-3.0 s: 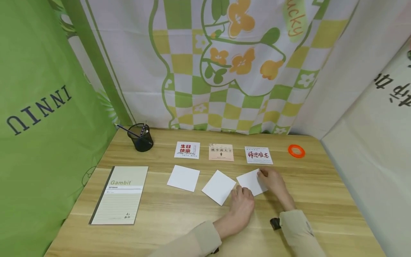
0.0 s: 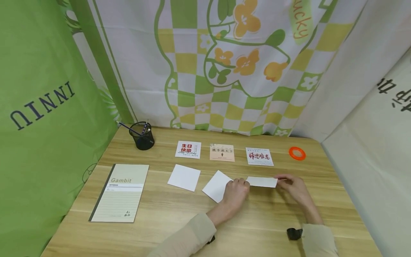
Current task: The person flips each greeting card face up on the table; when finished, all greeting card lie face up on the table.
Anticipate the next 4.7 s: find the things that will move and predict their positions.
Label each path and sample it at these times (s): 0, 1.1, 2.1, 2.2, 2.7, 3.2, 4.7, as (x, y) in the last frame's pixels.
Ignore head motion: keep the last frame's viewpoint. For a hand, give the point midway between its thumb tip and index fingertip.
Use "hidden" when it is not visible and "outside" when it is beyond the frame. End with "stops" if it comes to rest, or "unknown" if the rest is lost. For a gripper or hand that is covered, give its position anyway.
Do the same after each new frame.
white greeting card with a colorful cake picture: (262, 182) (261, 177) (259, 173) (261, 174) (264, 175) (263, 177) (264, 182)
left hand: (246, 186) (248, 180) (248, 176) (249, 175) (254, 176) (253, 177) (253, 189)

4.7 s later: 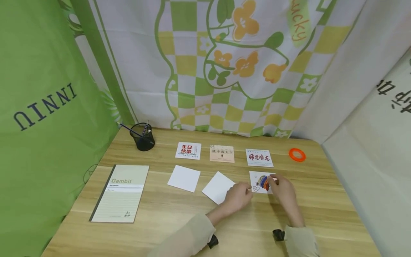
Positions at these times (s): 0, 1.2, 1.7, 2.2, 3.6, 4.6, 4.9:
dark floral greeting card with a white back: (219, 188) (219, 188) (221, 187) (222, 188) (224, 185) (225, 183) (224, 180)
left hand: (252, 190) (211, 193) (214, 196) (215, 196) (214, 190) (216, 186) (216, 182)
right hand: (272, 177) (240, 180) (237, 182) (237, 181) (241, 180) (242, 179) (241, 183)

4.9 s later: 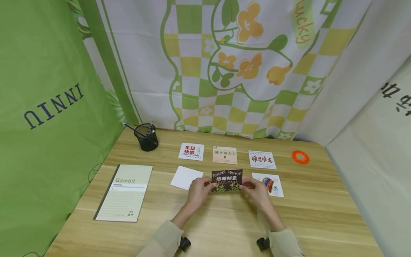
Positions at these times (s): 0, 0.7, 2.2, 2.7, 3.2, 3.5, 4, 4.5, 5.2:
left hand: (219, 183) (216, 181) (216, 184) (193, 173) (182, 182) (182, 184) stops
right hand: (243, 184) (242, 183) (241, 180) (226, 177) (210, 175) (204, 175) (201, 174) (201, 168) (202, 171)

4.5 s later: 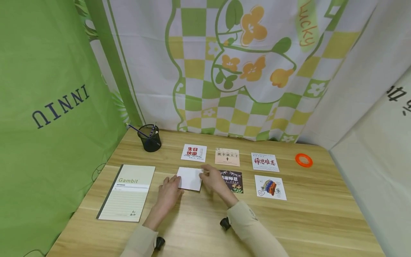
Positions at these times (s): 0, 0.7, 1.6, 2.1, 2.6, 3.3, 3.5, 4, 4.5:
white greeting card with red Happy Birthday script: (189, 179) (190, 178) (188, 176) (189, 176) (191, 176) (191, 169) stops
left hand: (186, 185) (185, 188) (180, 181) (182, 180) (183, 179) (184, 174) (184, 174) (183, 172) (182, 171)

